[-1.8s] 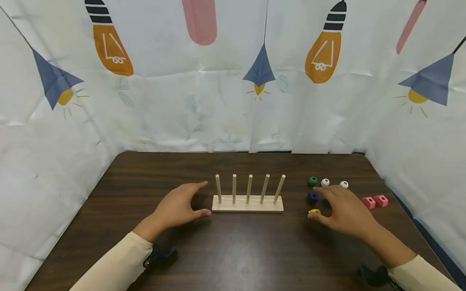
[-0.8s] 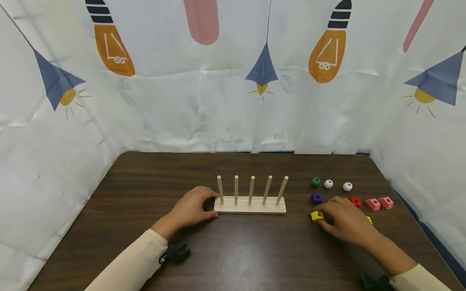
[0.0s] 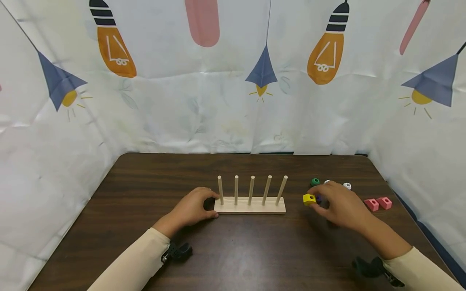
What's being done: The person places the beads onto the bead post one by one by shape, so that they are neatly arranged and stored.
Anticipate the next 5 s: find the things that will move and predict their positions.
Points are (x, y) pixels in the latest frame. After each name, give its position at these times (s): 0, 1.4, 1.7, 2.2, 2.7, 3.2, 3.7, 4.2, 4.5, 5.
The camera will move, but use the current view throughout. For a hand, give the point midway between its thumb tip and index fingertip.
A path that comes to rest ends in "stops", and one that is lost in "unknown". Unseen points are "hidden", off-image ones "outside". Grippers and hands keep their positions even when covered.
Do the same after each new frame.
yellow block bead: (309, 199) (292, 170) (284, 170) (272, 170) (261, 171) (250, 171) (240, 171) (230, 172) (225, 172) (219, 173)
right hand: (304, 203) (288, 172) (280, 172) (268, 172) (256, 173) (245, 174) (234, 173) (223, 174) (218, 174) (212, 175)

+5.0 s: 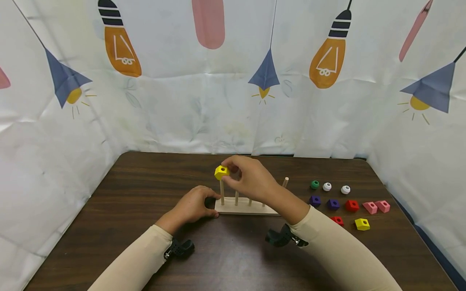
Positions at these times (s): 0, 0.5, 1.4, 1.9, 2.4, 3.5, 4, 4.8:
yellow block bead: (221, 172) (220, 177) (221, 183) (222, 194) (223, 200) stops
right hand: (214, 175) (212, 179) (219, 176) (221, 185) (221, 191) (228, 207) (249, 218) (297, 215)

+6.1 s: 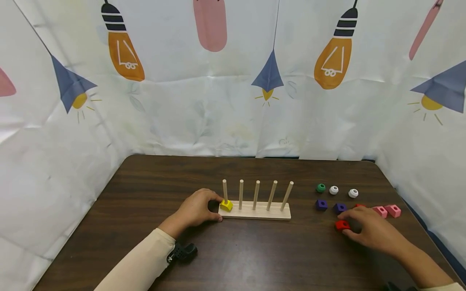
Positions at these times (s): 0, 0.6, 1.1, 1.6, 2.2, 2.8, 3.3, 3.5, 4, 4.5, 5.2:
red block bead: (342, 225) (326, 219) (312, 207) (307, 194) (301, 179) (290, 175) (280, 174) (275, 175) (263, 175) (255, 176) (241, 176)
right hand: (336, 228) (322, 224) (307, 210) (303, 198) (299, 183) (287, 179) (275, 179) (270, 179) (258, 179) (249, 179) (234, 179)

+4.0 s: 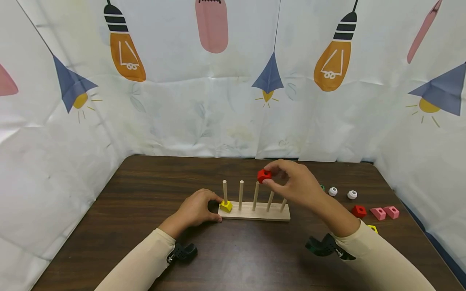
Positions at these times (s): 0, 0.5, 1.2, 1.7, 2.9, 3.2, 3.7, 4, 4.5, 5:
red block bead: (264, 175) (255, 176) (241, 176) (232, 175) (225, 183) (225, 187) (226, 199) stops
right hand: (258, 179) (249, 180) (234, 179) (225, 178) (215, 183) (219, 181) (224, 189) (224, 191) (227, 202) (240, 222)

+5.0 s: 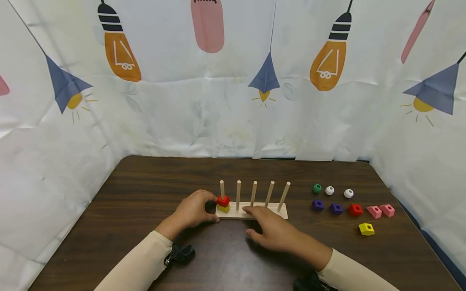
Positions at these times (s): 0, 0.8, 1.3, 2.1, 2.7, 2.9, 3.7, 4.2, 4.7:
yellow block bead: (366, 229) (366, 229) (366, 229) (366, 229) (366, 229) (365, 228) (349, 226) (326, 220) (315, 207)
right hand: (238, 222) (275, 226) (303, 219) (334, 222) (349, 232) (356, 232) (341, 232) (319, 225) (307, 210)

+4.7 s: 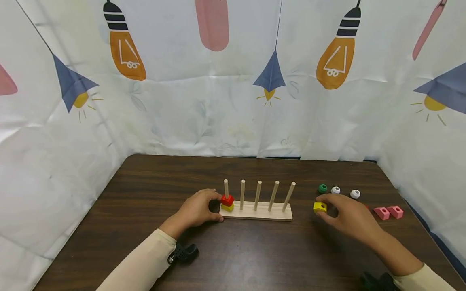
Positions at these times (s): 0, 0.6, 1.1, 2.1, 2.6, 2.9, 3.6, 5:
yellow block bead: (320, 208) (313, 188) (306, 178) (284, 176) (274, 177) (267, 178) (252, 175) (228, 177)
right hand: (312, 211) (305, 191) (299, 182) (276, 180) (264, 181) (257, 180) (242, 178) (216, 177)

